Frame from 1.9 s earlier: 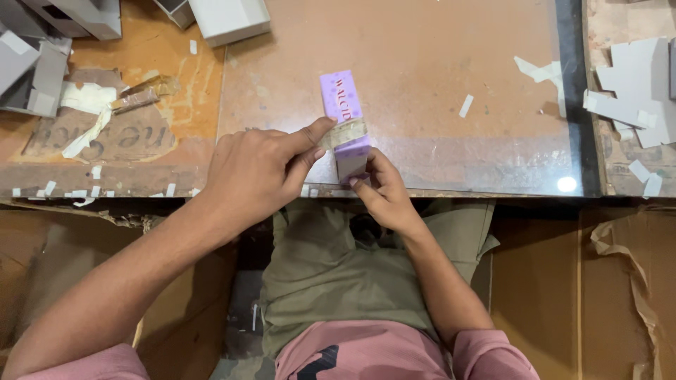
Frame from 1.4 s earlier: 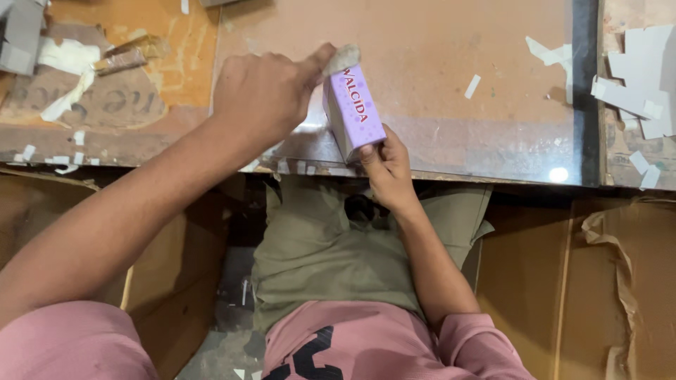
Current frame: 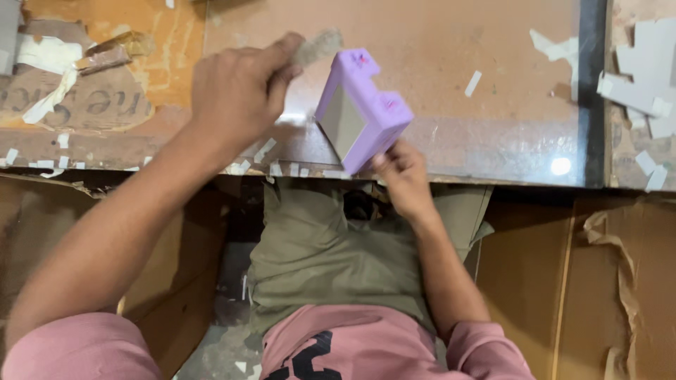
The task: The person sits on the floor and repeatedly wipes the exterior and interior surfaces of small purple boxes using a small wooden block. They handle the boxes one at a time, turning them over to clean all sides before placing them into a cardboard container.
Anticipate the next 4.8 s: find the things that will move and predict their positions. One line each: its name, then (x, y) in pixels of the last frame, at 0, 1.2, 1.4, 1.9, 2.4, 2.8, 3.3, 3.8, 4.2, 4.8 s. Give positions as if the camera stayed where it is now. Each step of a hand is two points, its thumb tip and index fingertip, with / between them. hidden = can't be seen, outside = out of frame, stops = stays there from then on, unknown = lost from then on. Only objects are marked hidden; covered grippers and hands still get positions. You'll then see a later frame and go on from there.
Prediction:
small wooden block with taped end: (311, 51) (357, 153) (365, 90) (314, 111) (327, 82) (367, 97) (338, 101) (319, 113) (324, 118) (300, 94)
small purple box: (362, 111) (384, 104) (378, 103) (375, 103) (381, 98) (383, 92) (509, 111) outside outside hidden
left hand: (292, 69)/(294, 46) (341, 143)/(355, 142) (345, 80)/(366, 80) (313, 134)/(319, 131) (323, 106)/(324, 84) (357, 139)/(367, 113) (336, 101)/(341, 87) (326, 104)/(331, 89) (330, 108)/(334, 97) (304, 85)/(308, 77)
right hand: (371, 149)/(367, 137) (362, 152)/(461, 88) (368, 154)/(450, 87) (367, 149)/(431, 95) (370, 133)/(423, 103) (393, 119)/(424, 107) (538, 170)/(531, 138) outside outside (399, 36)/(415, 5)

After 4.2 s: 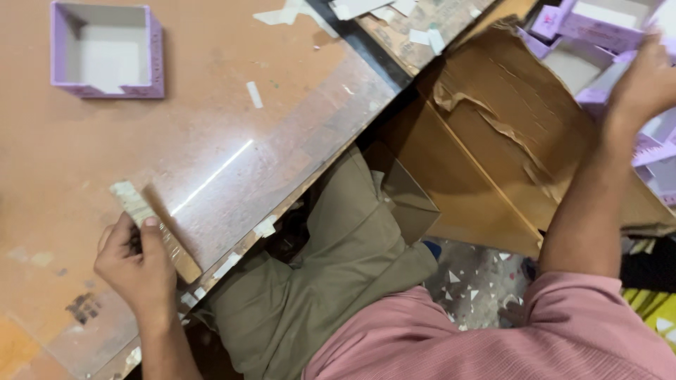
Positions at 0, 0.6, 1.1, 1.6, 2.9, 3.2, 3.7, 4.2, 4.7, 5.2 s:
small wooden block with taped end: (155, 230) (110, 237) (109, 170) (16, 195) (101, 207) (120, 227) (190, 251) (176, 240) (179, 234) (117, 157)
small purple box: (107, 51) (98, 55) (167, 198) (159, 188) (175, 234) (155, 228) (153, 240) (169, 224) (175, 204) (164, 219)
left hand: (150, 219)/(144, 207) (103, 230)/(101, 218) (111, 235)/(77, 182) (21, 222)/(0, 184) (92, 225)/(85, 212) (116, 244)/(100, 215) (164, 265)/(166, 233) (158, 269)/(150, 240) (181, 236)/(194, 221) (122, 172)/(126, 158)
right hand: (650, 37)/(666, 23) (140, 113)/(121, 80) (197, 207)/(191, 202) (209, 213)/(200, 203) (214, 246)/(199, 237) (213, 253)/(192, 239) (206, 254)/(185, 231) (216, 230)/(199, 216) (224, 252)/(215, 145) (210, 245)/(207, 141)

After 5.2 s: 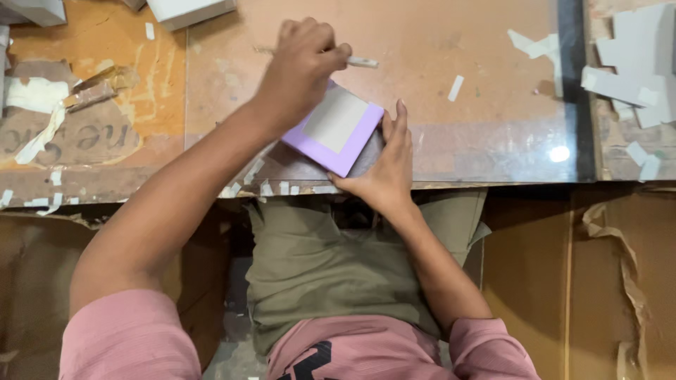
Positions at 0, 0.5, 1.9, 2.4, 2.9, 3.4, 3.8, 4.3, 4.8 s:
small wooden block with taped end: (343, 59) (317, 79) (288, 105) (333, 36) (329, 38) (294, 96) (277, 78) (270, 63) (272, 69)
small purple box: (333, 127) (331, 124) (331, 88) (338, 82) (339, 83) (339, 89) (335, 81) (330, 69) (320, 66)
left hand: (336, 72)/(347, 64) (309, 76)/(313, 73) (283, 121)/(279, 111) (326, 36)/(334, 30) (323, 43)/(334, 32) (286, 95)/(292, 89) (261, 94)/(271, 79) (260, 84)/(258, 78) (262, 102)/(257, 78)
right hand: (333, 171)/(408, 97) (336, 173)/(398, 96) (388, 129)/(417, 96) (372, 72)/(372, 65) (370, 68)/(371, 64) (369, 69)/(371, 67) (366, 77)/(369, 76) (325, 114)/(352, 96) (322, 134)/(344, 63)

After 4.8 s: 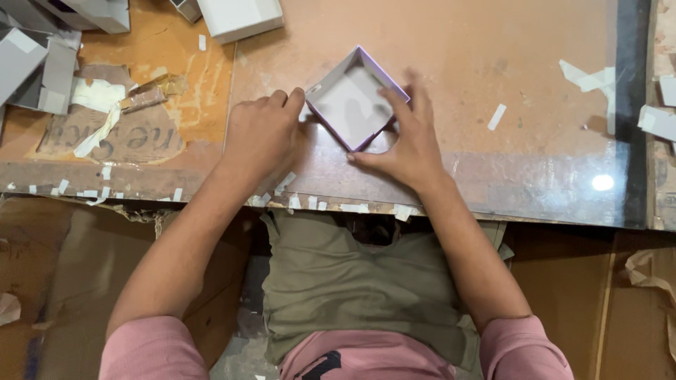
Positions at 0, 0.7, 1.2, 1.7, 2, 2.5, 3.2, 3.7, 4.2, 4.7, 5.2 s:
small wooden block with taped end: (307, 95) (327, 122) (309, 134) (266, 118) (265, 115) (298, 161) (318, 156) (290, 151) (313, 157) (266, 163) (266, 160)
small purple box: (356, 99) (349, 99) (327, 111) (306, 111) (305, 109) (298, 109) (303, 106) (309, 105) (312, 109) (383, 136) (322, 87)
left hand: (295, 126)/(292, 103) (309, 149)/(314, 118) (308, 159)/(303, 137) (260, 144)/(254, 119) (256, 146)/(251, 117) (295, 167)/(296, 146) (318, 161)/(316, 140) (294, 156)/(294, 135) (305, 164)/(306, 141) (268, 143)/(265, 123) (267, 139)/(268, 122)
right hand: (350, 161)/(380, 94) (338, 151)/(387, 106) (333, 161)/(362, 120) (323, 168)/(325, 141) (323, 164)/(325, 138) (325, 166)/(320, 127) (318, 166)/(341, 83) (320, 166)/(334, 89) (322, 167)/(338, 89) (398, 176)/(397, 164) (613, 303)/(640, 309)

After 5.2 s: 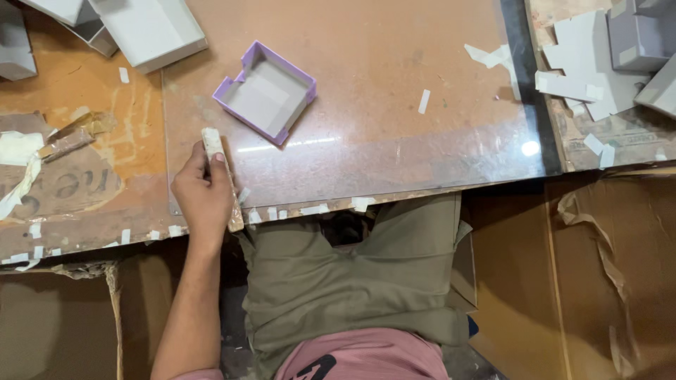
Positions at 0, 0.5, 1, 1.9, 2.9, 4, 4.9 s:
small wooden block with taped end: (222, 174) (228, 177) (216, 58) (267, 132) (249, 96) (258, 85) (168, 112)
small purple box: (265, 93) (265, 93) (265, 93) (253, 91) (265, 99) (257, 117) (234, 100)
left hand: (219, 153)/(217, 136) (223, 157)/(218, 143) (216, 62)/(230, 62) (286, 158)/(275, 132) (245, 58)/(242, 57) (256, 94)/(269, 82) (177, 136)/(164, 114)
right hand: (555, 240)/(576, 240) (527, 229)/(583, 223) (292, 158)/(325, 62) (262, 123)/(302, 65) (262, 151)/(306, 64) (271, 158)/(313, 59) (271, 148)/(269, 124)

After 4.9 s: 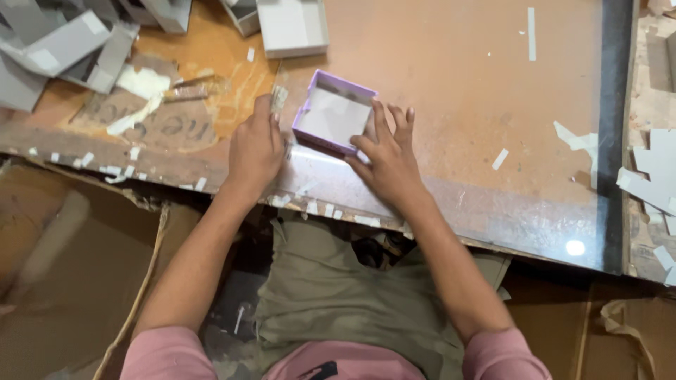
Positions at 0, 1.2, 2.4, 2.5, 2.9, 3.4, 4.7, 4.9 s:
small wooden block with taped end: (276, 106) (353, 120) (380, 132) (393, 155) (379, 114) (405, 181) (360, 150) (393, 169)
small purple box: (335, 113) (367, 157) (388, 146) (400, 147) (398, 155) (394, 152) (405, 144) (402, 147)
left hand: (275, 127)/(271, 106) (342, 137)/(338, 123) (360, 137)/(359, 145) (368, 165)/(379, 159) (367, 139)/(365, 112) (382, 182)/(401, 165) (352, 159)/(365, 154) (385, 168)/(399, 170)
right hand: (347, 163)/(353, 143) (392, 181)/(380, 162) (388, 195)/(390, 169) (390, 191)/(390, 172) (402, 183)/(395, 170) (392, 194)/(389, 185) (387, 187)/(462, 145) (387, 194)/(459, 142)

